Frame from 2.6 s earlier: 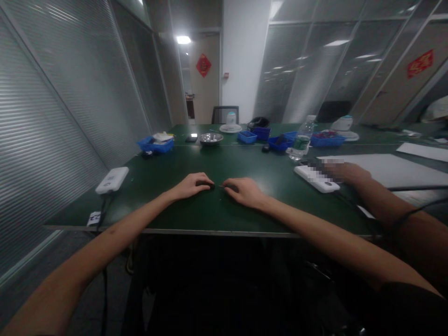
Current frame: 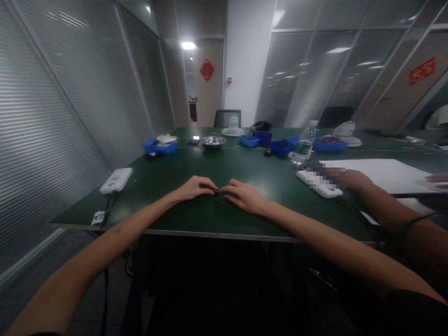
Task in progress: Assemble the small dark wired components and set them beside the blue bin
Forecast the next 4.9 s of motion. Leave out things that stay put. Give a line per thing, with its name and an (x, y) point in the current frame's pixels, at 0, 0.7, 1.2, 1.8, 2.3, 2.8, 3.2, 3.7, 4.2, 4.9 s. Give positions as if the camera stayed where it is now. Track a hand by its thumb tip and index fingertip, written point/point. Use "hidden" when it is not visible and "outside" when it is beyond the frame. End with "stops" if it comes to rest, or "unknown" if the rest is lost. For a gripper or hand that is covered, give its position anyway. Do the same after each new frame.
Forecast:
small black component: (216, 192) (216, 194) (216, 192) (209, 185) (157, 170) stops
left hand: (213, 194)/(218, 191) (214, 196)/(218, 193) (215, 197)/(221, 182) (207, 187)/(212, 183) (158, 171)/(160, 167) (156, 171)/(157, 167) stops
right hand: (226, 197)/(220, 192) (222, 197)/(215, 192) (229, 189)/(226, 185) stops

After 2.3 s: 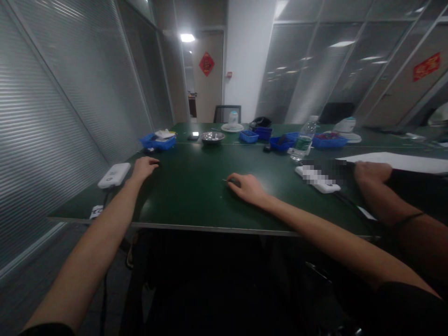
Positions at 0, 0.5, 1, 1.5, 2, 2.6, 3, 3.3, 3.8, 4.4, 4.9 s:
small black component: (156, 165) (154, 164) (153, 164) (154, 163) (154, 163) (153, 164) (156, 164) (170, 164) (213, 183) stops
left hand: (157, 166)/(159, 163) (156, 166)/(156, 163) (155, 165)/(156, 162) (156, 165)/(157, 161) (157, 166)/(156, 160) (155, 165)/(155, 160) (155, 167)/(160, 165) (169, 166)/(175, 164) (211, 185)/(217, 178) (212, 186)/(216, 184) (215, 189)/(221, 183)
right hand: (230, 185)/(228, 182) (230, 185)/(228, 182) (230, 185)/(228, 182) (230, 185)/(228, 182) (230, 185)/(228, 182) (230, 185)/(228, 182) (230, 186)/(228, 182) (230, 186)/(228, 182) (227, 189)/(223, 185) (227, 191)/(221, 186) (223, 188)/(219, 183)

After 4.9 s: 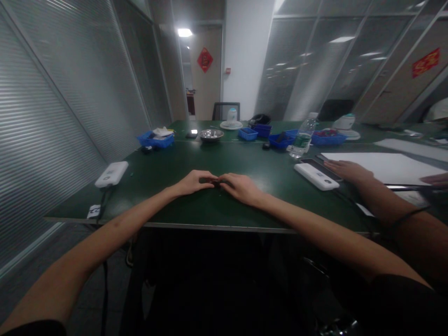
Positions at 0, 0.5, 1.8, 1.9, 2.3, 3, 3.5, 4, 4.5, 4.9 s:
small black component: (215, 183) (215, 183) (157, 164) (158, 164) (158, 164) (159, 163) (160, 163) (161, 163) (213, 181) (214, 181)
left hand: (214, 187)/(220, 181) (213, 186)/(219, 183) (155, 165)/(155, 161) (156, 167)/(156, 163) (160, 165)/(160, 164) (160, 165)/(161, 161) (161, 164)/(161, 163) (163, 165)/(164, 161) (211, 183)/(215, 177) (212, 184)/(216, 179)
right hand: (222, 186)/(218, 181) (229, 182)/(229, 178) (230, 182)/(229, 179) (230, 182)/(229, 179) (230, 182)/(230, 179) (230, 182)/(229, 180) (230, 182)/(229, 179) (230, 183)/(228, 179) (227, 187)/(223, 182) (226, 188)/(223, 183)

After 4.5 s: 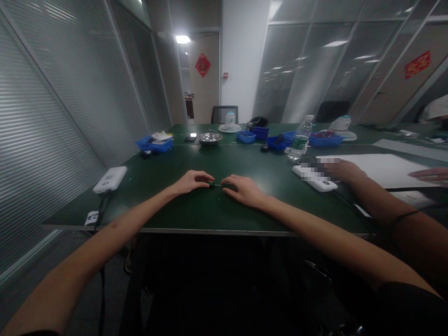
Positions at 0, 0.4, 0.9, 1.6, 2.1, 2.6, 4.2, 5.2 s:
small black component: (211, 185) (213, 185) (213, 187) (215, 186) (214, 186) (203, 176) (146, 168) (213, 186)
left hand: (210, 186)/(214, 180) (210, 187)/(214, 182) (212, 188)/(215, 184) (213, 190)/(218, 184) (213, 189)/(218, 184) (202, 178)/(206, 176) (148, 168)/(151, 166) (211, 188)/(214, 185)

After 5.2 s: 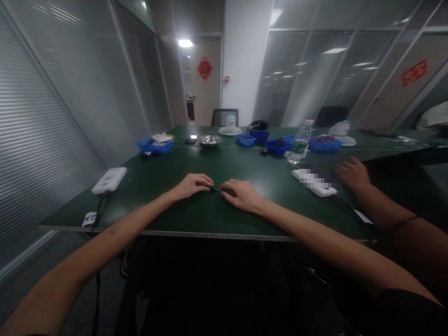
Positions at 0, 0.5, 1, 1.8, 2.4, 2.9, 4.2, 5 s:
small black component: (212, 189) (214, 189) (204, 182) (153, 170) (154, 171) (211, 188) (212, 188) (165, 168)
left hand: (210, 190)/(214, 188) (212, 192)/(216, 189) (201, 183)/(206, 180) (156, 169)/(156, 169) (156, 168)/(155, 166) (209, 188)/(213, 185) (211, 189)/(216, 187) (167, 168)/(167, 166)

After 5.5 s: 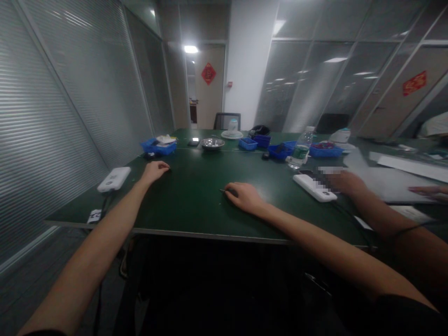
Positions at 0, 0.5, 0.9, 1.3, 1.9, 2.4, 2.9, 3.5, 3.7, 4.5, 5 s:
small black component: (168, 169) (167, 170) (194, 178) (212, 190) (217, 192) (214, 189) (213, 188) (180, 170) (155, 168) stops
thin metal-tipped tool: (223, 190) (223, 190) (221, 189) (219, 191) (221, 190) (223, 190) (220, 190) (220, 192) (221, 192) (218, 191) (216, 196)
left hand: (169, 170)/(169, 169) (166, 171)/(166, 168) (191, 179)/(194, 176) (211, 189)/(215, 189) (214, 194)/(221, 190) (213, 190)/(216, 189) (212, 188)/(215, 187) (179, 171)/(182, 170) (156, 169)/(157, 168) (197, 150)/(190, 148) (199, 146)/(194, 144)
right hand: (227, 194)/(225, 191) (227, 194)/(225, 192) (225, 194)/(223, 191) (225, 197)/(221, 193) (224, 195)/(220, 191) (227, 193)/(226, 190) (225, 195)/(222, 191) (225, 196)/(222, 192) (226, 196)/(223, 192) (227, 199)/(221, 194) (226, 206)/(219, 196)

